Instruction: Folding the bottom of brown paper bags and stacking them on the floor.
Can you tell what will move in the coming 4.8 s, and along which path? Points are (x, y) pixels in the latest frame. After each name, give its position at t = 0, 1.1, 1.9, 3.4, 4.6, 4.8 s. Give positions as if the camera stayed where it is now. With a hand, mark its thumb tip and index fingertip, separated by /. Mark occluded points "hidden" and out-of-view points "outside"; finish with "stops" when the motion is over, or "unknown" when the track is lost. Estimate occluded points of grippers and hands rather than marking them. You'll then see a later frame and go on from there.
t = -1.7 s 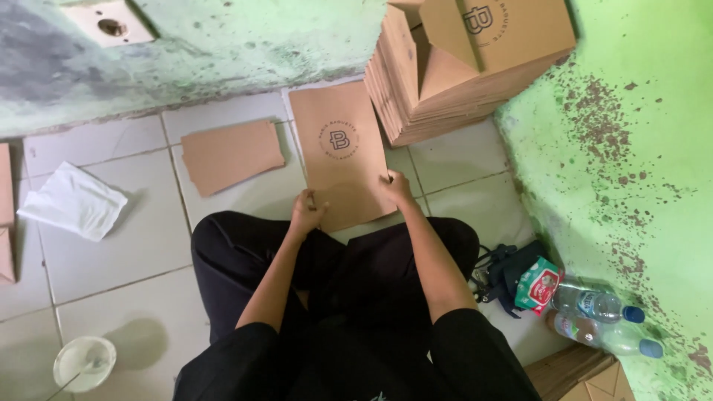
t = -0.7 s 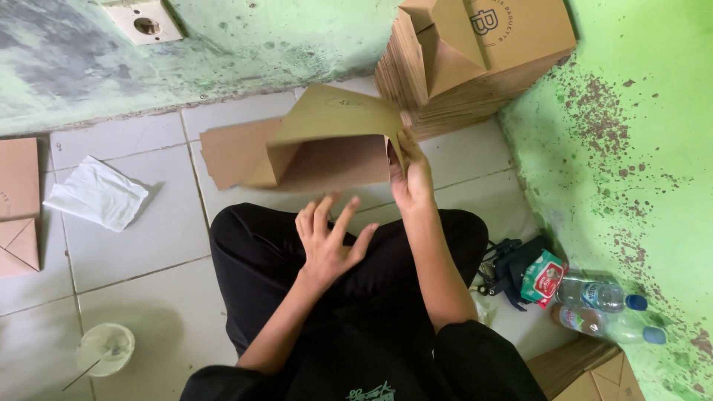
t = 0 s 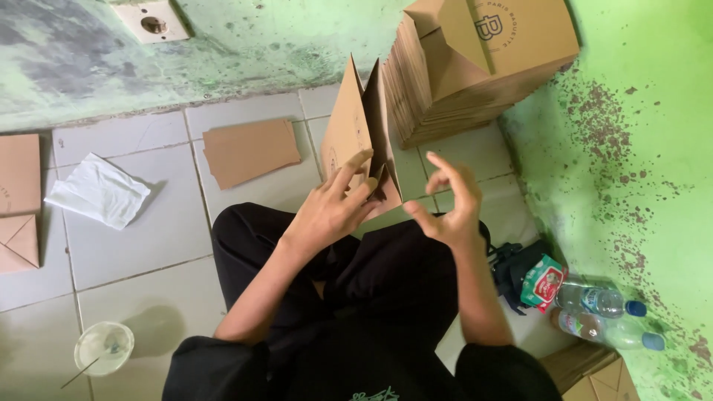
brown paper bag with logo: (359, 139) (394, 132) (398, 148) (409, 145) (401, 197) (399, 200)
left hand: (378, 196)/(372, 181) (359, 182)/(359, 189) (359, 214)/(349, 208) (369, 200)/(372, 202) (417, 235)/(411, 175) (416, 236)/(413, 179)
right hand: (401, 205)/(428, 153) (403, 190)/(406, 182) (400, 227)/(428, 208) (411, 208)/(414, 204) (442, 202)/(438, 198) (440, 207)/(439, 194)

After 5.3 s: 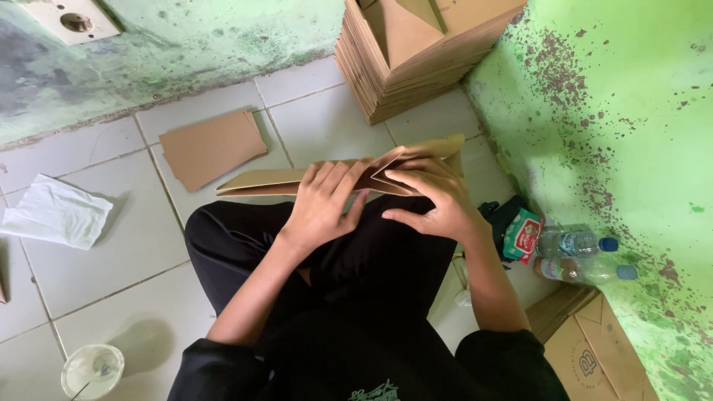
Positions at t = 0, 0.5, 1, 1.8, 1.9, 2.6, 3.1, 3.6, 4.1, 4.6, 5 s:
brown paper bag with logo: (345, 178) (340, 194) (359, 189) (364, 197) (361, 198) (354, 186) (375, 137) (372, 146) (377, 133) (375, 139) (372, 142)
left hand: (367, 189)/(369, 159) (379, 198)/(378, 174) (381, 184)/(372, 188) (375, 183)/(375, 187) (370, 180)/(371, 187) (346, 155)/(351, 161) (390, 230)/(386, 187) (371, 201)/(378, 169) (362, 181)/(354, 186) (357, 179)/(345, 176) (356, 185)/(344, 170)
right hand: (385, 208)/(389, 169) (389, 185)/(396, 181) (392, 185)/(383, 181) (398, 185)/(387, 180) (398, 185)/(387, 180) (421, 172)/(412, 168) (463, 126)/(467, 110) (381, 166)/(383, 142) (393, 179)/(387, 156) (381, 179)/(389, 175) (381, 195)/(390, 187)

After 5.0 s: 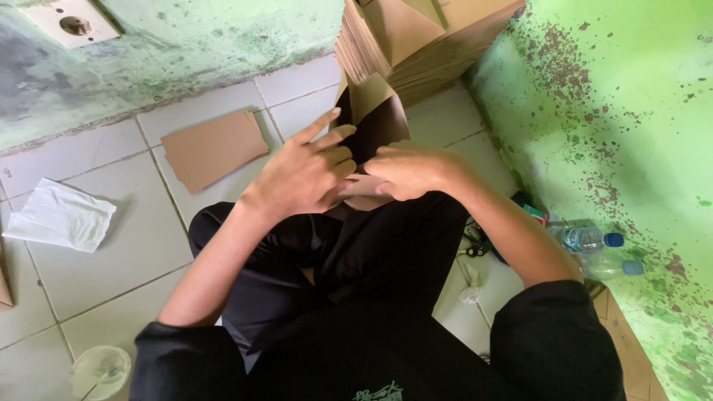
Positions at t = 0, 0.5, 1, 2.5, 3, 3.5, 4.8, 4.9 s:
brown paper bag with logo: (372, 139) (356, 144) (355, 144) (371, 136) (381, 149) (353, 175) (337, 194) (337, 195)
left hand: (357, 182)/(345, 167) (331, 176)/(333, 159) (347, 192)/(330, 172) (330, 184)/(337, 183) (392, 213)/(356, 161) (377, 207)/(367, 145) (367, 188)/(360, 187) (366, 186)/(357, 188)
right hand: (382, 192)/(391, 184) (397, 181)/(420, 175) (384, 176)/(394, 169) (359, 183)/(362, 181) (412, 160)/(406, 155) (391, 174)/(392, 173) (378, 192)/(375, 186) (384, 190)/(379, 183)

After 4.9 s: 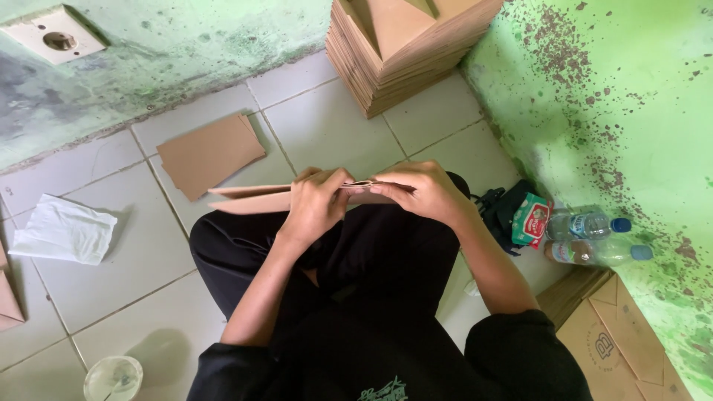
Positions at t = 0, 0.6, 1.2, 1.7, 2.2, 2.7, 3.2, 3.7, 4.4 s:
brown paper bag with logo: (329, 195) (342, 179) (353, 197) (352, 205) (351, 209) (347, 205) (341, 197) (345, 193) (344, 166)
left hand: (358, 184)/(349, 187) (346, 186)/(342, 185) (346, 189)/(349, 179) (351, 182)/(355, 186) (344, 188)/(345, 183) (340, 184)/(339, 191) (336, 175)/(340, 177) (342, 187)/(335, 187) (334, 161)/(342, 168)
right hand: (375, 188)/(370, 181) (405, 189)/(396, 182) (395, 170)/(386, 173) (368, 179)/(363, 183) (364, 180)/(363, 187) (354, 183)/(369, 185) (393, 170)/(403, 167) (383, 203)/(378, 174) (399, 160)/(390, 155)

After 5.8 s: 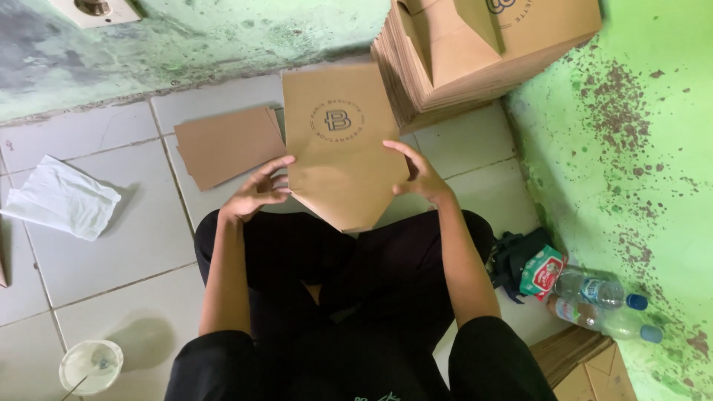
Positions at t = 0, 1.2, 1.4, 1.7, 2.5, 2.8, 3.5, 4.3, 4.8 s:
brown paper bag with logo: (341, 147) (335, 122) (337, 135) (339, 138) (334, 136) (332, 136) (339, 137) (333, 146) (335, 148)
left hand: (288, 199)/(291, 160) (291, 159)/(293, 156) (300, 164)/(304, 149) (308, 164)/(315, 148) (332, 162)/(315, 149) (328, 162)/(311, 149) (316, 147)/(315, 143) (317, 181)/(319, 165) (314, 157)/(307, 149)
right hand: (392, 195)/(389, 141) (381, 139)/(395, 124) (382, 144)/(378, 132) (381, 156)/(372, 139) (339, 163)/(356, 129) (339, 163)/(353, 124) (372, 139)/(361, 135) (345, 174)/(329, 154) (371, 150)/(361, 147)

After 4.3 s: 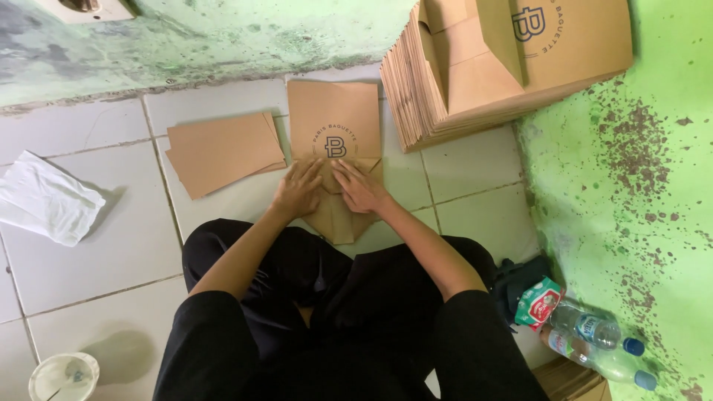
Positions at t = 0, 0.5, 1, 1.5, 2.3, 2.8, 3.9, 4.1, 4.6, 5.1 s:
brown paper bag with logo: (335, 158) (337, 159) (338, 158) (338, 157) (338, 152) (340, 152) (343, 140) (344, 141) (342, 140) (344, 150)
left hand: (314, 192)/(318, 177) (314, 167)/(307, 157) (316, 171)/(307, 160) (317, 182)/(306, 158) (326, 184)/(319, 173) (324, 228)/(331, 188) (329, 201)/(326, 188) (333, 203)/(329, 187) (296, 198)/(311, 185) (315, 214)/(319, 178)
right hand: (345, 189)/(330, 167) (375, 166)/(364, 161) (375, 164)/(366, 160) (364, 170)/(364, 160) (354, 186)/(357, 179) (362, 239)/(356, 193) (345, 199)/(362, 185) (341, 203)/(363, 186) (386, 202)/(377, 182) (367, 200)/(368, 157)

